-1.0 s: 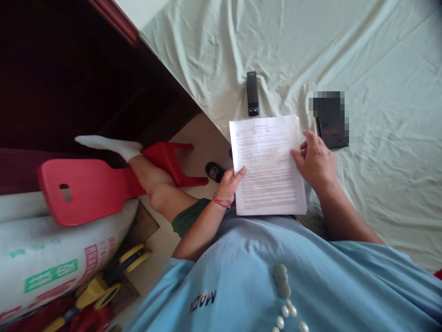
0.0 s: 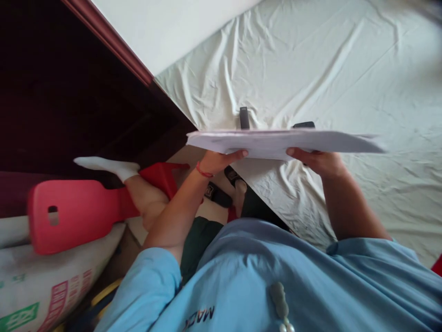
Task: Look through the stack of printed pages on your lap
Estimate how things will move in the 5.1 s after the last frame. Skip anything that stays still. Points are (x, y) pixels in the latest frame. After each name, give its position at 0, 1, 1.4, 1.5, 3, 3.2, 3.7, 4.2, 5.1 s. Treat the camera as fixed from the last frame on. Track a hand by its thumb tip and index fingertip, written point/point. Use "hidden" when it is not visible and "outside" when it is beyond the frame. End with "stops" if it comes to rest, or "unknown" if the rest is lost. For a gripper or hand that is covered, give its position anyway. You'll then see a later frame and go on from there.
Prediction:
stack of printed white pages: (271, 144) (268, 176) (276, 185) (276, 185) (274, 188) (274, 189) (273, 189) (269, 183) (270, 172)
left hand: (247, 154)/(243, 138) (242, 156)/(249, 163) (255, 162)/(264, 174) (254, 162)/(264, 173) (244, 148)/(251, 153) (252, 147)/(256, 154) (252, 153)/(250, 167) unknown

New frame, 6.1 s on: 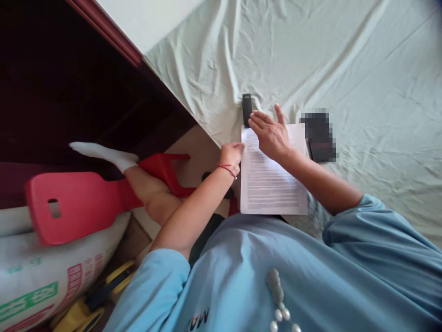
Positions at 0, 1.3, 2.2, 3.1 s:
left hand: (246, 145)/(247, 146) (246, 159)/(243, 158) (250, 175)/(252, 183) (250, 174)/(253, 180)
right hand: (259, 130)/(241, 116) (294, 155)/(299, 164) (297, 155)/(297, 160) (301, 156)/(297, 157)

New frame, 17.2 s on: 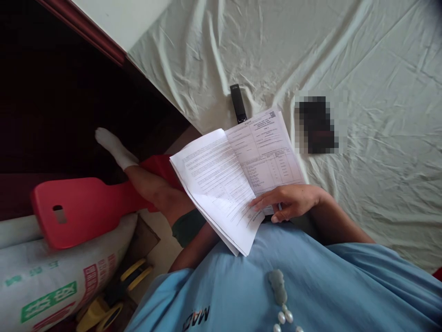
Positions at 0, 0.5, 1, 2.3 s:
stack of printed white pages: (254, 177) (256, 177) (265, 180) (271, 184)
right hand: (274, 223)/(250, 213) (288, 153)/(270, 162) (281, 158)/(290, 132) (252, 139)/(248, 143)

